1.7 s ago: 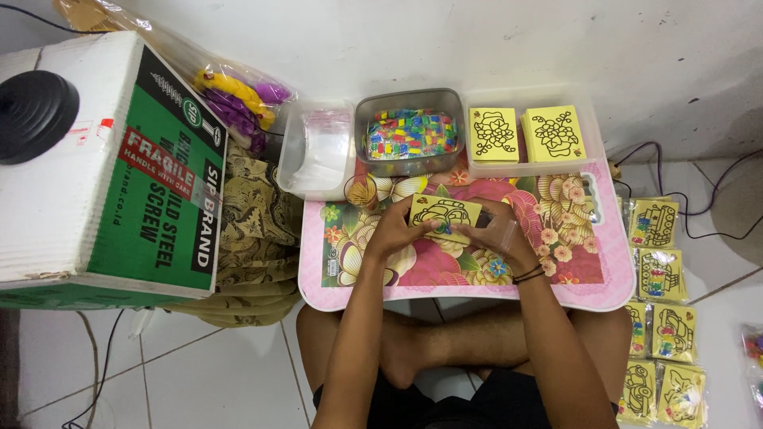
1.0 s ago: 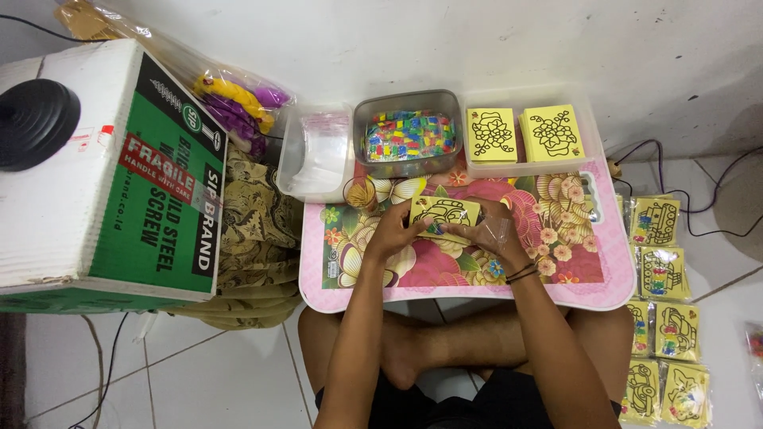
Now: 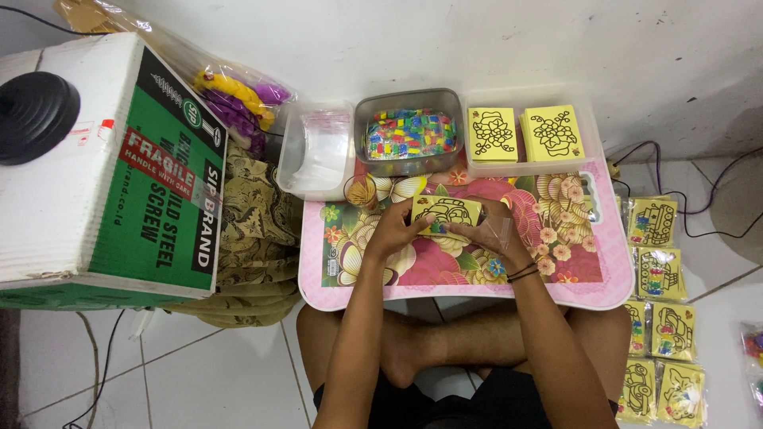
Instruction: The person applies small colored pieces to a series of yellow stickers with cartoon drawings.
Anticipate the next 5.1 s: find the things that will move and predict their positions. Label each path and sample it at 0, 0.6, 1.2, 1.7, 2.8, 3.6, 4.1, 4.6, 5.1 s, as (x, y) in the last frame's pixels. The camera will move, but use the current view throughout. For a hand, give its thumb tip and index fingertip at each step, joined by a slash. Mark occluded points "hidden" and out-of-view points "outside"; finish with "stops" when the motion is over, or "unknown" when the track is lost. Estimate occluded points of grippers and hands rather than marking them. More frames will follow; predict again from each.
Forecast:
yellow car picture card in a clear plastic bag with colored pieces: (446, 217) (447, 217) (439, 207) (435, 202) (445, 209) (434, 205) (431, 206) (449, 203) (448, 220)
left hand: (433, 218)/(434, 213) (427, 219)/(428, 217) (426, 207)/(426, 194) (423, 205)/(422, 188) (419, 213)/(420, 203) (421, 207)/(421, 187) (418, 201)/(401, 162) (429, 216)/(427, 205) (427, 218)/(426, 207)
right hand: (445, 233)/(450, 212) (443, 234)/(448, 211) (483, 197)/(477, 178) (517, 189)/(512, 176) (371, 206)/(372, 204) (505, 181)/(507, 179) (451, 243)/(448, 239) (478, 206)/(480, 205) (465, 204)/(466, 199)

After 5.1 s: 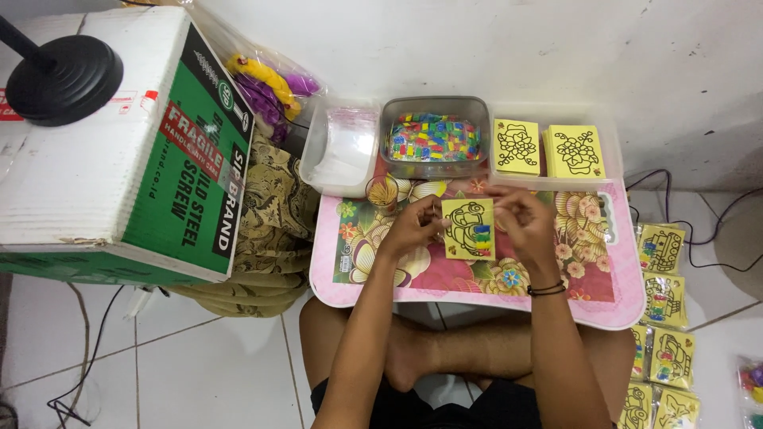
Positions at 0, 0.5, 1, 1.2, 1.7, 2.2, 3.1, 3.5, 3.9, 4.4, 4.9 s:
yellow car picture card in a clear plastic bag with colored pieces: (469, 228) (467, 215) (465, 212) (465, 208) (464, 208) (457, 227) (454, 242) (455, 241) (453, 242) (456, 240) (461, 227)
thin wooden stick: hidden hidden hidden hidden hidden (533, 220) (516, 229) (508, 235) (498, 237) (489, 220) hidden
left hand: (448, 223)/(447, 213) (446, 214)/(444, 200) (448, 214)/(447, 194) (443, 216)/(440, 207) (442, 210)/(441, 199) (443, 213)/(450, 207) (443, 225)/(451, 220) (445, 224)/(452, 219) (446, 227)/(453, 221) (445, 224)/(455, 218) (442, 216)/(451, 204)
right hand: (491, 212)/(491, 207) (504, 206)/(501, 200) (487, 212)/(489, 205) (490, 209)/(490, 204) (489, 212)/(488, 206) (556, 201)/(553, 187) (541, 209)/(530, 212) (507, 216)/(505, 206) (507, 230)/(513, 210) (498, 219)/(496, 201) (531, 200)/(525, 192)

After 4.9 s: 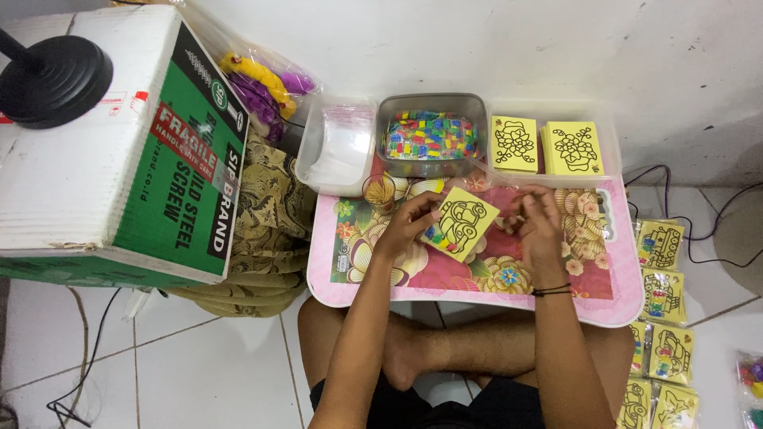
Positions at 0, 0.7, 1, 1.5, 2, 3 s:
left hand: (440, 213)/(448, 201) (442, 203)/(444, 194) (440, 207)/(434, 177) (444, 209)/(446, 194) (447, 205)/(446, 194) (444, 210)/(438, 195)
right hand: (529, 197)/(523, 189) (484, 222)/(487, 215) (487, 224)/(500, 188) (491, 215)/(488, 209) (484, 220)/(488, 224) (489, 216)/(490, 222)

